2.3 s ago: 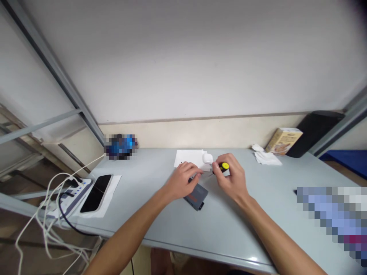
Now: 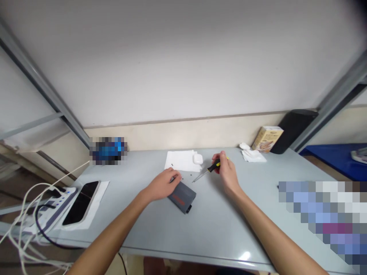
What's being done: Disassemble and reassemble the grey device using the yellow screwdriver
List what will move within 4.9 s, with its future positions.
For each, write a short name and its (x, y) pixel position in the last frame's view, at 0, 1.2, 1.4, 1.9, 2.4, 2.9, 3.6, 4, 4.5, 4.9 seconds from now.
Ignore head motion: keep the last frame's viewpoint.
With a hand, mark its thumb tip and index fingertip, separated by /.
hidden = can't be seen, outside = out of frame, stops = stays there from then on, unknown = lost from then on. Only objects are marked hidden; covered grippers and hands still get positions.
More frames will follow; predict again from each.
yellow and black screwdriver: (210, 168) (205, 163) (203, 164) (203, 165) (203, 165) (204, 165) (205, 167) (206, 169) (208, 169) (215, 186)
grey device cover with red lettering: (182, 196) (181, 195) (181, 195) (181, 195) (181, 195) (181, 195) (183, 196) (187, 191) (188, 187) (187, 186)
left hand: (180, 177)/(181, 181) (181, 165)/(182, 167) (184, 166)/(185, 167) (182, 166)/(183, 167) (182, 166)/(183, 168) (181, 164)/(182, 166) (181, 186)/(181, 184) (182, 180)/(180, 183) (182, 178)/(183, 178) (183, 200)/(186, 178)
right hand: (221, 151)/(212, 161) (213, 156)/(208, 162) (211, 157)/(207, 163) (212, 158)/(207, 163) (212, 158)/(208, 163) (212, 158)/(208, 163) (215, 157)/(209, 164) (217, 156)/(211, 164) (219, 156)/(213, 165) (208, 163)/(213, 176)

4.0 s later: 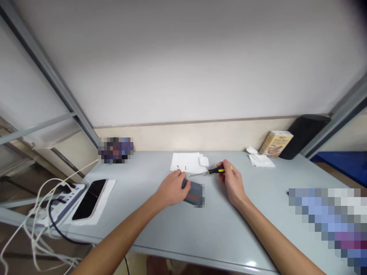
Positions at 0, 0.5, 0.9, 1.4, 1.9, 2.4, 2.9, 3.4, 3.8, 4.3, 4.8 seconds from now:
yellow and black screwdriver: (213, 171) (214, 172) (222, 189) (218, 200) stops
grey device cover with red lettering: (193, 193) (193, 189) (193, 188) (194, 187) (194, 187) (194, 188) (195, 187) stops
left hand: (188, 181)/(185, 185) (188, 180)/(188, 180) (189, 202)/(191, 180) (192, 202)/(192, 180) (193, 205)/(192, 178) (188, 205)/(189, 178) (188, 203)/(190, 178) (192, 203)/(192, 177) stops
right hand: (224, 159)/(217, 167) (226, 159)/(220, 168) (215, 165)/(219, 178) (203, 175)/(211, 189) (204, 175)/(211, 189) (205, 174)/(212, 187) stops

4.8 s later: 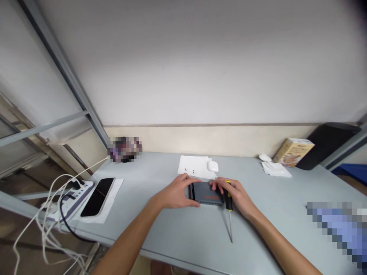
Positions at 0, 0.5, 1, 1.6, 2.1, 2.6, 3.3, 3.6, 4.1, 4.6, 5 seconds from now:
yellow and black screwdriver: (229, 206) (232, 200) (234, 198) (240, 196) (237, 190) (230, 191) (212, 190) (216, 185) (218, 181) stops
grey device cover with red lettering: (208, 193) (215, 193) (220, 195) (227, 195) (237, 200) stops
left hand: (201, 210)/(202, 182) (195, 204)/(199, 181) (194, 202)/(197, 180) (188, 201)/(193, 179) (184, 194)/(192, 187) (185, 192)/(191, 192) (183, 181)/(191, 185) (190, 189)/(194, 188) (192, 188)/(191, 190) (192, 185)/(190, 190) (192, 185)/(191, 188)
right hand: (217, 177)/(224, 193) (222, 174)/(228, 188) (226, 173)/(230, 187) (233, 172)/(235, 186) (244, 165)/(239, 179) (235, 178)/(230, 189) (214, 183)/(211, 189) (223, 176)/(219, 183) (228, 168)/(221, 176) stops

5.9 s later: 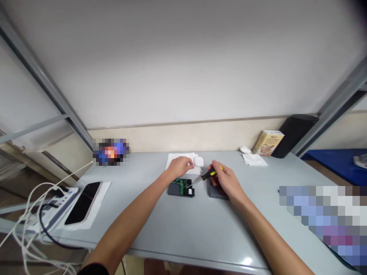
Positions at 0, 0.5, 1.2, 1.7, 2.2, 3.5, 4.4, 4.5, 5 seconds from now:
left hand: (193, 167)/(193, 168) (181, 168)/(182, 172) (177, 168)/(180, 172) (176, 169)/(179, 172) (176, 169)/(179, 172) (176, 169)/(179, 172) (177, 169)/(179, 172) (177, 169)/(179, 173) (178, 173)/(180, 178)

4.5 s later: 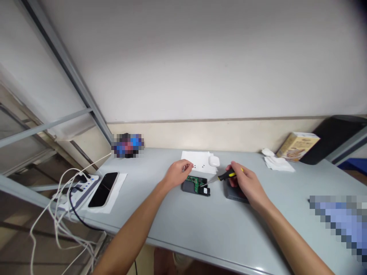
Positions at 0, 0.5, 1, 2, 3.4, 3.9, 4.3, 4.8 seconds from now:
yellow and black screwdriver: (224, 176) (225, 175) (226, 175) (226, 175) (232, 171) (204, 194) (206, 189) (227, 222)
green circuit board: (199, 186) (199, 186) (199, 186) (199, 186) (199, 186) (193, 182) (195, 183) (204, 209)
left hand: (191, 166)/(193, 169) (193, 170)/(194, 175) (193, 170)/(194, 176) (193, 171)/(193, 176) (193, 173)/(193, 174) (192, 199)/(192, 172) (189, 198)/(187, 178) (190, 194)/(187, 176)
right hand: (229, 161)/(225, 171) (233, 160)/(227, 169) (232, 159)/(228, 169) (233, 160)/(227, 168) (246, 156)/(237, 166) (198, 193)/(198, 188) (203, 192)/(199, 185) (217, 222)/(211, 217)

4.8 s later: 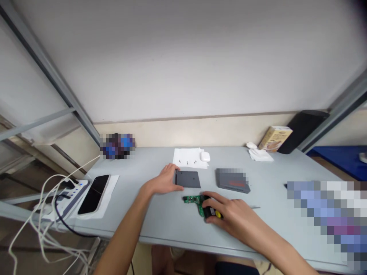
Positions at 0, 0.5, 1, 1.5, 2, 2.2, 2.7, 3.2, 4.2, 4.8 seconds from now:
yellow and black screwdriver: (219, 214) (233, 192) (212, 170) (222, 169) (213, 175) (214, 174) (214, 173) (216, 170) stops
grey device cover with red lettering: (232, 180) (228, 179) (210, 183) (218, 184) (219, 189) (218, 188) (215, 187) (215, 183) stops
left hand: (184, 191)/(181, 174) (179, 170)/(179, 162) (170, 165)/(174, 163) (177, 170)/(183, 172) stops
right hand: (210, 215)/(205, 210) (224, 187)/(221, 181) (208, 167)/(208, 169) (217, 165)/(216, 166) (207, 173)/(204, 174) (207, 172)/(204, 173) (208, 173)/(204, 172) (210, 169)/(207, 171) stops

